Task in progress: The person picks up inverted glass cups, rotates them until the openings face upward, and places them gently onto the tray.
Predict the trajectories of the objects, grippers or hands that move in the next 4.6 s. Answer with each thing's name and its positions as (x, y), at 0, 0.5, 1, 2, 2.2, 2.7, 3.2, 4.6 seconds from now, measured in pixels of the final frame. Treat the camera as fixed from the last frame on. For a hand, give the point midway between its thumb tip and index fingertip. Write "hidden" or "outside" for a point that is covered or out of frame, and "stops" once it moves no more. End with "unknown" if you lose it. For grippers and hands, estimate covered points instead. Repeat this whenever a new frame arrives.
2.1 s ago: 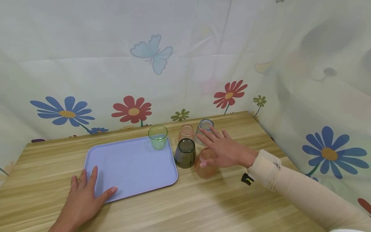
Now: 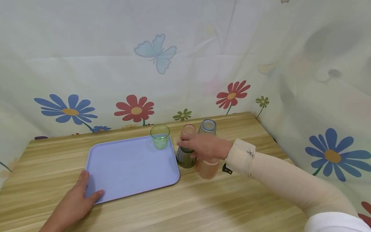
dark gray glass cup: (186, 155) (186, 156) (186, 154) (188, 151) (188, 150) (189, 148) (189, 145) (184, 144)
left hand: (94, 177) (94, 178) (89, 179) stops
right hand: (181, 150) (181, 152) (181, 148) (183, 142) (183, 142) (183, 140) (184, 137) (177, 136)

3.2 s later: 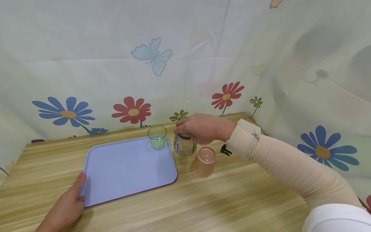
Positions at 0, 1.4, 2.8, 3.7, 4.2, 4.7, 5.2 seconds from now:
dark gray glass cup: (185, 144) (180, 143) (169, 146) (162, 149) (158, 149) (154, 149) (149, 149)
right hand: (180, 137) (174, 135) (163, 138) (155, 141) (152, 141) (148, 141) (142, 142)

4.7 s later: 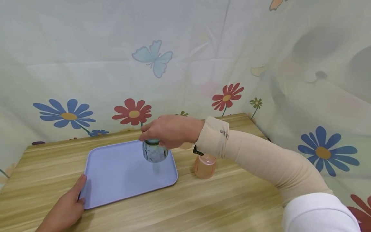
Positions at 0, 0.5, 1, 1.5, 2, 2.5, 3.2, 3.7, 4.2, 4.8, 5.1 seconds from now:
dark gray glass cup: (155, 150) (150, 151) (143, 151) (138, 153) (132, 153) (127, 154) (120, 155) (116, 156) (114, 153) (113, 150) (115, 147)
left hand: (84, 183) (84, 183) (85, 183) (85, 184) (89, 183) (93, 176) (107, 159) (110, 155) (110, 152) (106, 150) (106, 149)
right hand: (149, 142) (144, 143) (137, 144) (130, 146) (124, 148) (121, 149) (117, 148) (115, 147) (118, 145) (122, 138) (127, 137)

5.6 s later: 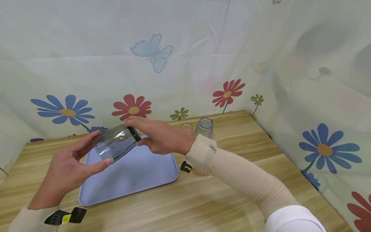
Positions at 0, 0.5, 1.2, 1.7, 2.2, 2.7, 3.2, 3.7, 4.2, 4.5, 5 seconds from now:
dark gray glass cup: (116, 143) (119, 142) (120, 142) (121, 139) (125, 132) (127, 135) (126, 134) (126, 130) (128, 123) stops
left hand: (106, 144) (109, 144) (117, 140) (115, 133) (108, 131) (115, 131) (116, 129) (119, 124) (121, 117) (122, 114) (123, 114)
right hand: (130, 135) (132, 137) (117, 149) (116, 143) (121, 133) (123, 131) (124, 131) (125, 128) (127, 121) stops

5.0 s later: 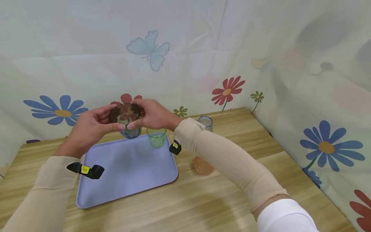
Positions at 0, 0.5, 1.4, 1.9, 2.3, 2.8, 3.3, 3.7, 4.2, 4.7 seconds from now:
dark gray glass cup: (126, 121) (126, 123) (129, 126) (129, 128) (130, 130) (131, 131) (131, 133) (131, 135) (132, 136) (133, 137)
left hand: (120, 114) (120, 117) (124, 120) (125, 122) (125, 124) (126, 125) (126, 127) (126, 129) (127, 130) (128, 131)
right hand: (126, 119) (126, 121) (127, 123) (130, 126) (131, 126) (131, 127) (131, 130) (131, 131) (133, 132) (134, 133)

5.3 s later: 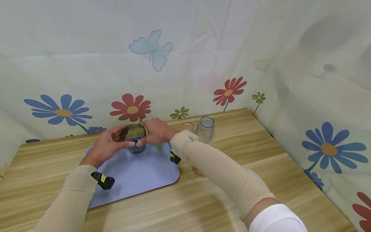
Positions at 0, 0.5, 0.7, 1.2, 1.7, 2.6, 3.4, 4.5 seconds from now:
left hand: (129, 132) (129, 132) (129, 132) (129, 132) (130, 131) (121, 142) (100, 164) (88, 180)
right hand: (135, 134) (136, 133) (136, 133) (136, 133) (136, 132) (151, 135) (171, 133) (179, 129)

